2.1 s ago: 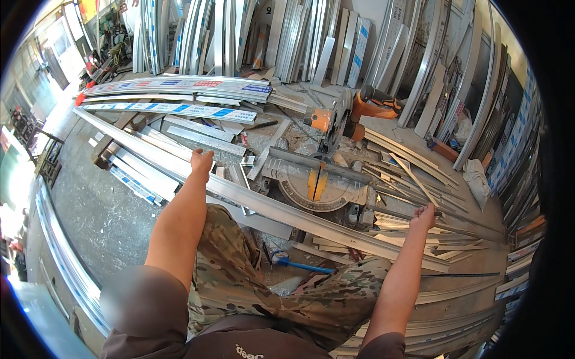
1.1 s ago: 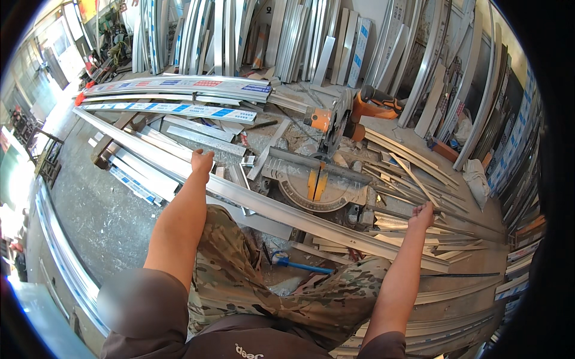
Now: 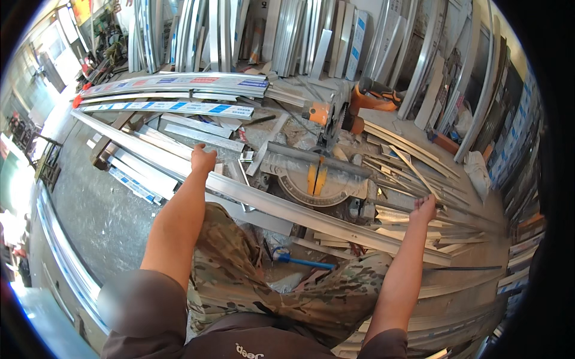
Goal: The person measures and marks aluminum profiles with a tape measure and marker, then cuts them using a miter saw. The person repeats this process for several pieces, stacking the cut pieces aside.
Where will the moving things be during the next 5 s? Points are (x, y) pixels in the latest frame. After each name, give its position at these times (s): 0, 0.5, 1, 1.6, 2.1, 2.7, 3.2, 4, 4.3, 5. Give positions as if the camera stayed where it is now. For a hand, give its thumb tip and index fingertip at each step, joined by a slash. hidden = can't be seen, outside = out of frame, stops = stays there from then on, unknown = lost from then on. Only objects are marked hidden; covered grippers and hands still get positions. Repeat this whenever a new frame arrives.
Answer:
long silver aluminum profile: (258, 199) (258, 199) (290, 215) (238, 195) (235, 194) (236, 193) (235, 193) (236, 192) (286, 215) (291, 217)
black marker: (422, 201) (406, 244) (375, 254) (378, 252) (381, 251) (381, 252) (380, 251) (380, 254) (381, 253) (372, 252)
left hand: (216, 152)/(205, 144) (271, 219)/(279, 193) (279, 213)/(285, 201) (282, 215)/(290, 202) (282, 219)/(292, 203) (282, 218)/(291, 202) (282, 219)/(291, 203) (285, 215)/(290, 204) (281, 213)/(285, 203) (276, 214)/(284, 201)
right hand: (434, 192)/(433, 198) (400, 231)/(394, 231) (367, 243)/(364, 243) (373, 242)/(369, 241) (375, 241)/(370, 242) (376, 241)/(371, 242) (376, 242)/(371, 242) (375, 245)/(370, 245) (373, 242)/(371, 241) (363, 243)/(361, 243)

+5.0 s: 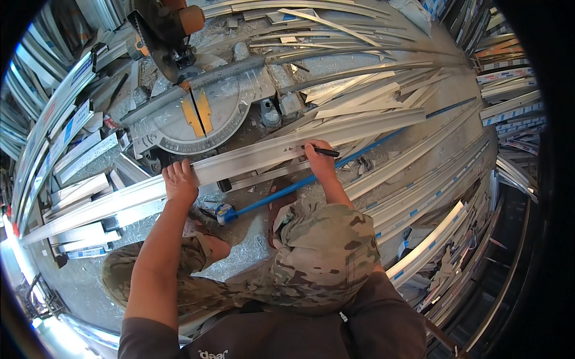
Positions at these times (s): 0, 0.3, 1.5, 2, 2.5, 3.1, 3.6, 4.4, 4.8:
right hand: (306, 147)/(304, 147) (308, 147)/(305, 147) (310, 145)/(307, 144) (311, 145)/(308, 145) (312, 144)/(309, 145) stops

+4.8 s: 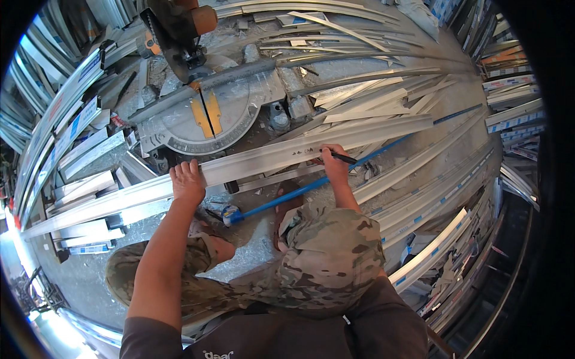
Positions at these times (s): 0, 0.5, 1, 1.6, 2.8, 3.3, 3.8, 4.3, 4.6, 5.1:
long silver aluminum profile: (211, 172) (211, 173) (211, 172) (211, 172) (211, 172) (211, 173) (210, 172) (209, 171) (222, 168) (210, 155)
black marker: (341, 156) (338, 156) (339, 156) (337, 155) (342, 154) (342, 154) (344, 154) (357, 159) (321, 166) (347, 134)
left hand: (196, 181)/(194, 162) (196, 182)/(193, 162) (195, 183)/(193, 161) (195, 184)/(192, 162) (195, 184)/(192, 162) (195, 184)/(192, 161) (195, 183)/(192, 162) (194, 184)/(193, 162) (213, 177)/(213, 153) (230, 197)/(229, 176)
right hand: (324, 150)/(322, 148) (323, 149)/(321, 148) (323, 149)/(322, 150) (322, 148)/(321, 149) (328, 147)/(327, 147) (328, 148)/(327, 147) (328, 147)/(328, 148) (342, 144)/(336, 147) (320, 158)/(305, 159) (338, 127)/(330, 127)

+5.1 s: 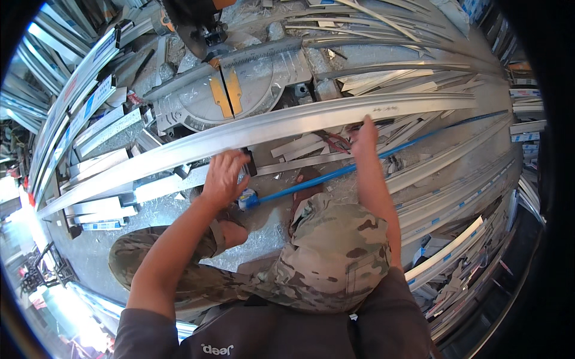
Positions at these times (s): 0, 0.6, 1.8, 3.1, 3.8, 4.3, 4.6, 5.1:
long silver aluminum profile: (229, 136) (279, 109) stops
black marker: (376, 124) (369, 184) (380, 198) (385, 197) stops
blue tape measure: (248, 200) (255, 198) (151, 228) (172, 214) stops
left hand: (248, 181)/(249, 159) (254, 204)/(257, 189) (155, 234)/(154, 221) (182, 206)/(178, 207) stops
right hand: (366, 115)/(357, 115) (358, 180)/(353, 184) (379, 189)/(369, 188) (382, 188)/(379, 187) stops

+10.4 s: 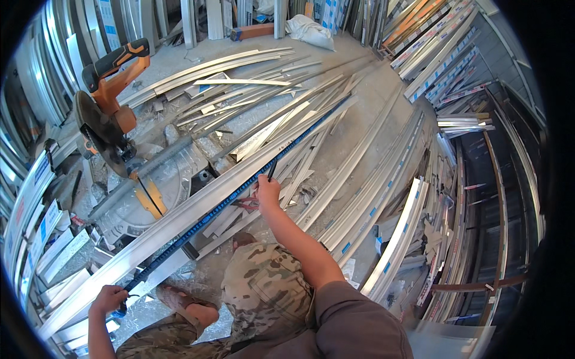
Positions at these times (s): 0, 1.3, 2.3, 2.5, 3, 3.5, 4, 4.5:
long silver aluminum profile: (180, 218) (165, 235) (158, 226) (159, 223) (175, 212) (175, 212) (170, 219) (161, 228)
black marker: (271, 172) (266, 160) (225, 166) (174, 210) (266, 145) (188, 201) (259, 156) (227, 185)
blue tape measure: (119, 309) (126, 293) (106, 284) (107, 285) (107, 285) (108, 281) (111, 281) (116, 284)
left hand: (127, 295)/(126, 299) (133, 278)/(128, 282) (110, 269)/(104, 270) (110, 273)/(104, 271) (110, 271)/(107, 272) (114, 266)/(110, 269) (114, 267)/(108, 270) (114, 260)/(112, 267)
right hand: (262, 173)/(259, 179) (252, 161)/(250, 166) (233, 184)/(217, 161) (184, 210)/(165, 197) (262, 155)/(253, 137) (194, 202)/(180, 192) (260, 163)/(251, 145) (214, 182)/(207, 178)

